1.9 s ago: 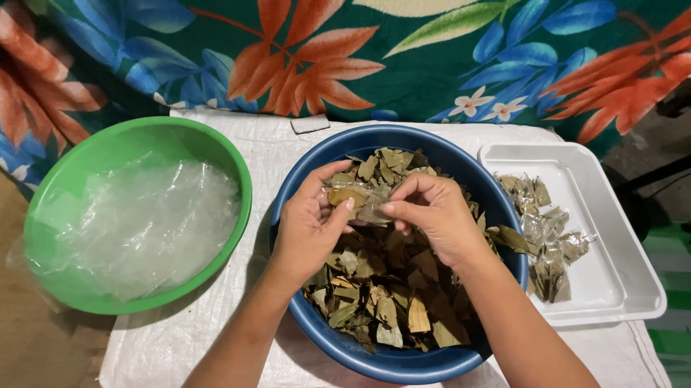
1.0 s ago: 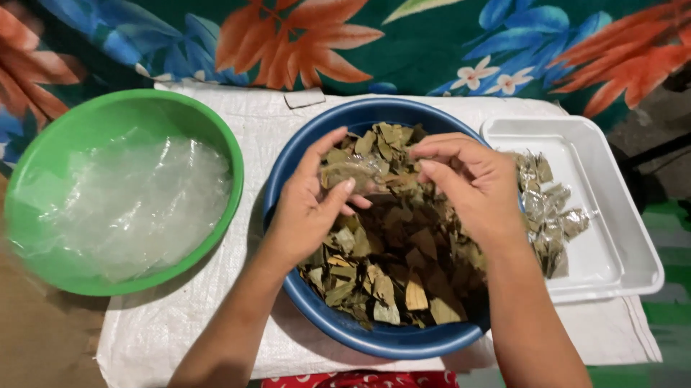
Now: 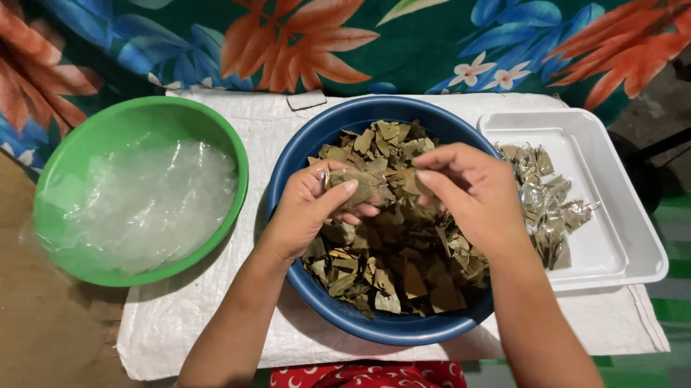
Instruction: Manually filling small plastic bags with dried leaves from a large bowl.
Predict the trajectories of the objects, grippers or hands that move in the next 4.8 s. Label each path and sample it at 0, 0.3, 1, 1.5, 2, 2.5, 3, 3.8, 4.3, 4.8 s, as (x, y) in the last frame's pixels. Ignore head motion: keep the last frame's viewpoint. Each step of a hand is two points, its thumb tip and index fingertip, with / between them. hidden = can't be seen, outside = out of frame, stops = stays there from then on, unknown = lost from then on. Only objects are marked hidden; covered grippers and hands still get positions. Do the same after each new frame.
small clear plastic bag of leaves: (353, 185) (353, 182) (360, 182) (355, 194) (350, 193) (354, 189) (361, 186) (368, 192) stops
dried leaf piece: (413, 183) (400, 162) (379, 170) hidden hidden hidden hidden hidden hidden hidden
dried leaf piece: hidden hidden hidden hidden hidden (453, 198) (408, 183) (407, 194) (396, 203) (392, 201)
left hand: (357, 184)/(365, 176) (352, 178)/(362, 174) (367, 188)/(377, 178) (373, 199)/(380, 197) (370, 201)/(377, 194) (364, 198)/(368, 187) (370, 196)/(374, 193) (376, 198)/(378, 197) (364, 186)/(371, 194) (366, 187)/(378, 196)
right hand: (423, 175)/(418, 168) (411, 164)/(410, 148) (389, 179)/(392, 159) (371, 190)/(373, 148) (445, 216)/(435, 204) (462, 202)/(459, 192) (420, 181)/(422, 175) (423, 190)/(412, 187) (414, 196)/(404, 196) (404, 195)/(399, 190)

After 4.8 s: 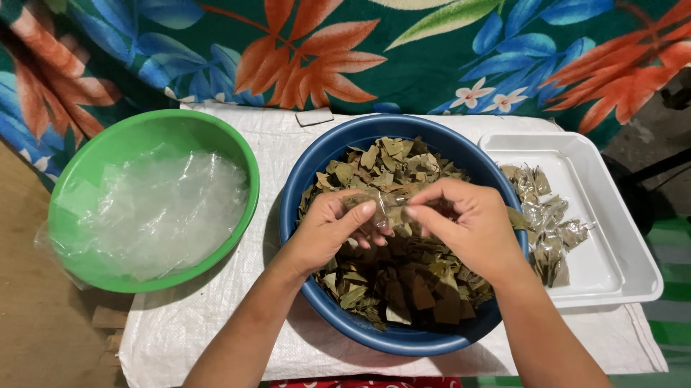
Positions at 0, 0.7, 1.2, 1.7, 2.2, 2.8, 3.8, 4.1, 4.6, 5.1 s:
long brown dried leaf: hidden hidden hidden hidden hidden hidden (422, 184) (400, 201) stops
left hand: (377, 202)/(388, 212) (380, 204)/(391, 223) (383, 210)/(390, 219) (385, 224)/(381, 206) (377, 210)/(369, 208) (379, 211)/(376, 212) (372, 200)/(374, 199) (369, 197)/(373, 195) (374, 206)/(373, 193) (377, 211)/(377, 195)
right hand: (413, 211)/(409, 207) (390, 205)/(392, 204) (407, 212)/(407, 197) (379, 213)/(376, 238) (391, 214)/(367, 216) (432, 249)/(432, 245) (430, 181)/(434, 174) (406, 194)/(415, 191) (413, 190)/(423, 186) (405, 191)/(412, 185)

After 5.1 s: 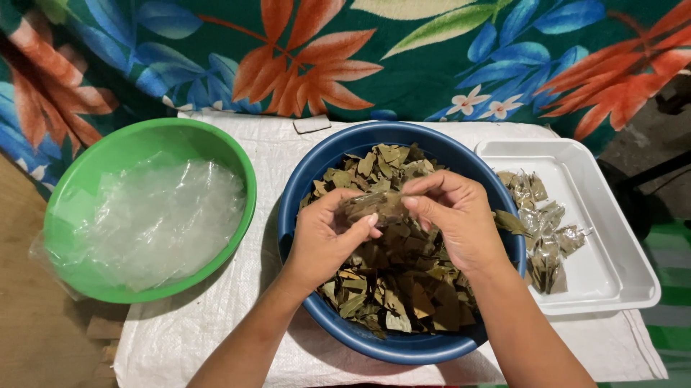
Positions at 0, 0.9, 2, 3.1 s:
small clear plastic bag of leaves: (371, 206) (371, 213) (365, 213) (554, 155)
long brown dried leaf: (393, 204) (391, 217) hidden hidden
left hand: (375, 217)/(374, 201) (361, 199)/(384, 207) (378, 221)/(378, 206) (370, 215)/(380, 211)
right hand: (403, 198)/(409, 192) (403, 211)/(408, 202) (374, 220)/(381, 221) (567, 157)/(575, 155)

